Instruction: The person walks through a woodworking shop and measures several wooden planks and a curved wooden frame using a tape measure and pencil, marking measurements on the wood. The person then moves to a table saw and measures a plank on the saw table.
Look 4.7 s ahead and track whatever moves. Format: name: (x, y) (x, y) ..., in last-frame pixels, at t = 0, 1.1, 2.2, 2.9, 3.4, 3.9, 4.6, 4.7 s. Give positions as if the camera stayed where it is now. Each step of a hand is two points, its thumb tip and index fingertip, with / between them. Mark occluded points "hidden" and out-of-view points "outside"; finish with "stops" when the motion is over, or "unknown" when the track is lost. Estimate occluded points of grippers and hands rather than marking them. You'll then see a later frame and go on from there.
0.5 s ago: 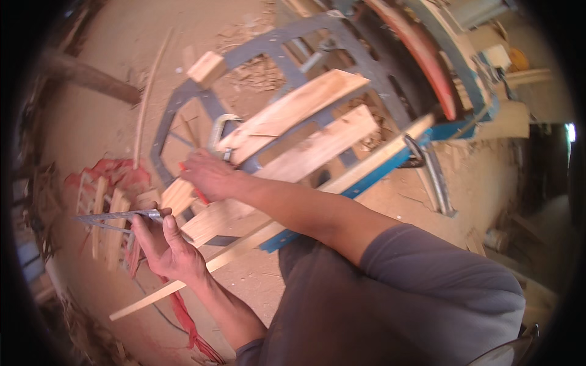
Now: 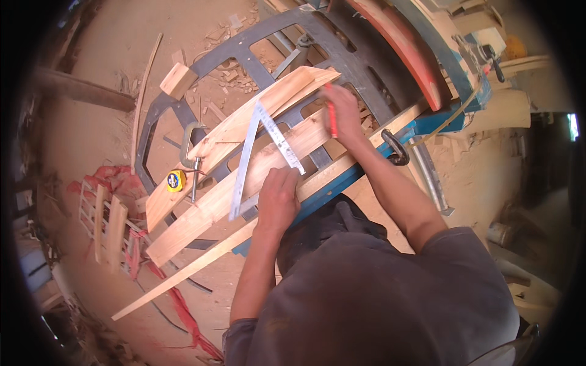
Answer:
metal triangle square: (261, 156) (284, 151) (281, 140) stops
red pencil: (332, 117) (357, 91) (357, 158) (347, 158) (343, 150) (320, 136) (341, 160) (336, 140)
left hand: (289, 185)/(297, 172) (302, 183)/(312, 167) (287, 177)/(289, 165) (284, 181)/(287, 164) stops
right hand: (325, 105)/(322, 95) (349, 87)/(352, 80) (340, 155)/(342, 150) (334, 154)/(334, 148) (334, 148)/(329, 138) (313, 136)/(310, 129) (331, 155)/(326, 154) (324, 141)/(321, 138)

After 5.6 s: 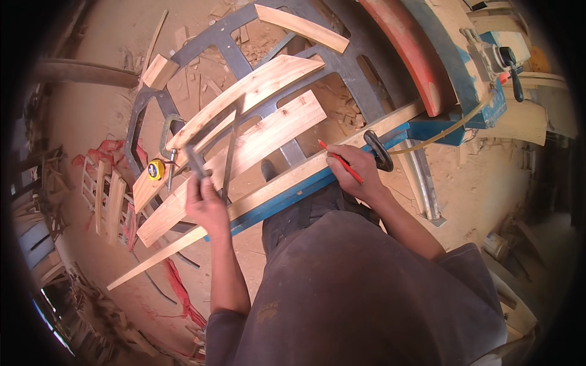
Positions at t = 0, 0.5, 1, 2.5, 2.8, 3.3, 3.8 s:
metal triangle square: (216, 156) (200, 136) (209, 50) (214, 44) stops
red pencil: (341, 161) (339, 151) (331, 154) (313, 180) (314, 169) (307, 169) (300, 176)
wide straight wooden plank: (231, 163) (231, 163) (231, 163) (271, 142) (271, 149) (269, 139) (267, 136)
left hand: (208, 179)/(205, 172) (193, 159)/(195, 150) (207, 64)/(206, 62) (286, 153)/(282, 123) (274, 165)/(266, 136) (264, 167)/(257, 137) (253, 173)/(245, 139)
right hand: (332, 161)/(330, 151) (331, 150)/(329, 139) (323, 149)/(323, 140) (305, 182)/(300, 174) (308, 177)/(307, 169) (303, 179)/(305, 170) (305, 191)/(303, 178)

